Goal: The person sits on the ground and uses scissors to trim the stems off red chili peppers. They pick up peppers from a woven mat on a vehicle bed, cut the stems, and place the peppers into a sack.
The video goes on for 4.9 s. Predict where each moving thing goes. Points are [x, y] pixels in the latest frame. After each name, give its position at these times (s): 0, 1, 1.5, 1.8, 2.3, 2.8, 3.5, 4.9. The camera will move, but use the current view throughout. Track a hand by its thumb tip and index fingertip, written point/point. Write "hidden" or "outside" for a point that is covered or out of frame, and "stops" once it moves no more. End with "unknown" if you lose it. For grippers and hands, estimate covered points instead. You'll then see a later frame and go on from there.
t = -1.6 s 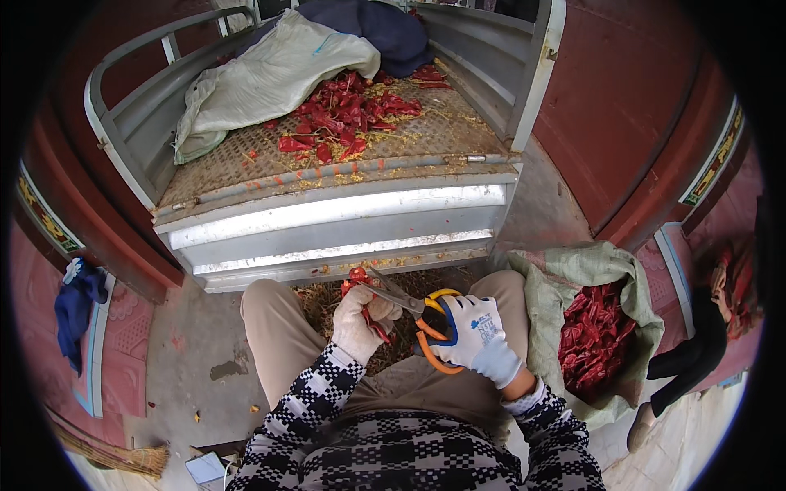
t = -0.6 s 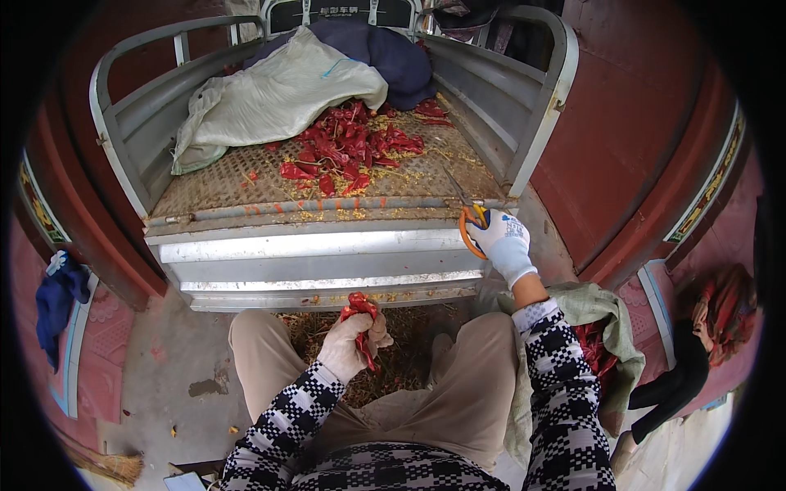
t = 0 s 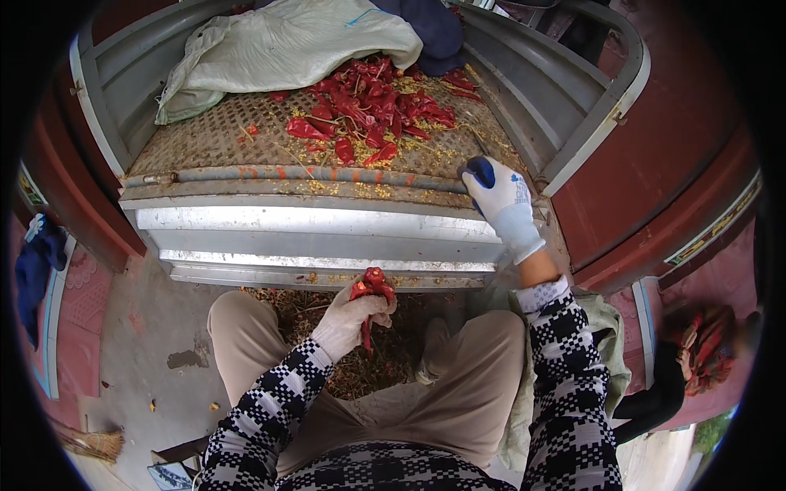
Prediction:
single red chili pepper: [382, 155] [382, 155] [382, 155] [382, 155] [405, 208] [382, 293] [383, 303] [391, 294]
left hand: [381, 301]/[387, 289] [396, 314]/[406, 295] [402, 325]/[400, 310] [387, 318]/[385, 300] [371, 293]/[379, 280] [382, 308]/[393, 289] [382, 308]/[396, 295] [380, 307]/[390, 284]
right hand: [463, 177]/[474, 171] [621, 355]/[628, 345] [467, 251]/[479, 228] [404, 155]/[403, 127] [418, 202]/[408, 185] [396, 301]/[387, 260] [396, 313]/[391, 284] [409, 276]/[402, 271]

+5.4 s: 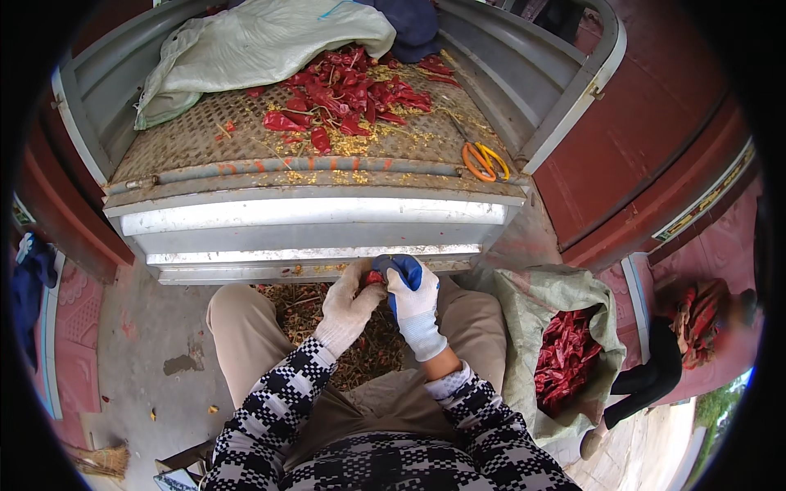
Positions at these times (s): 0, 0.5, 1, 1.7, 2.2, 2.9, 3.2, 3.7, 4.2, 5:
orange-handled scissors: [476, 151] [476, 151] [476, 151] [476, 151] [476, 151] [486, 167] [494, 177] [417, 290] [418, 304] [421, 305]
left hand: [376, 286]/[375, 266] [376, 283]/[379, 274] [379, 286]/[385, 292] [381, 297]/[386, 310] [374, 291]/[385, 297] [372, 284]/[380, 280] [370, 283]/[380, 280] [368, 285]/[380, 286] stops
right hand: [386, 271]/[383, 264] [390, 276]/[388, 265] [388, 294]/[379, 266] [390, 283]/[383, 282] [436, 243]/[443, 232] [500, 188]/[508, 182] [500, 211]/[503, 206] [418, 320]/[418, 296] [425, 334]/[439, 292] [425, 324]/[431, 303]

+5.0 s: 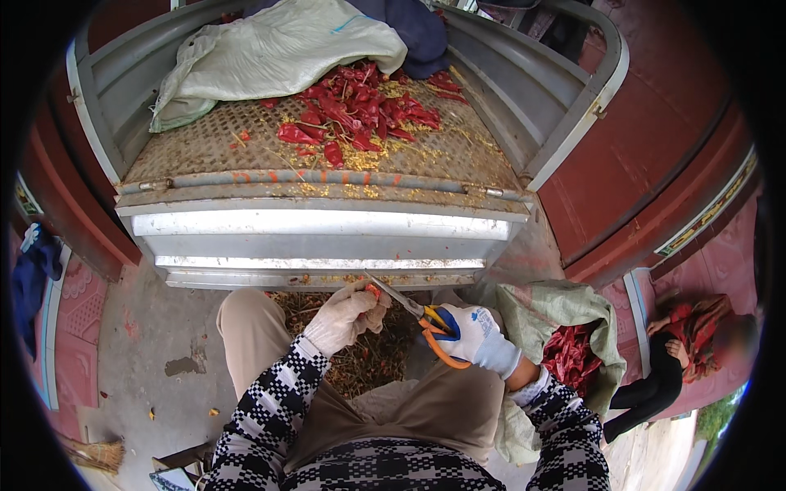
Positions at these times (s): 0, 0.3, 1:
orange-handled scissors: [425, 317] [464, 212] [471, 176]
single red chili pepper: [372, 292] [371, 290] [346, 278]
left hand: [373, 296]/[383, 301] [378, 299]/[385, 299] [361, 285]/[364, 286]
right hand: [429, 335]/[435, 315] [462, 231]/[480, 227] [343, 175]/[361, 152]

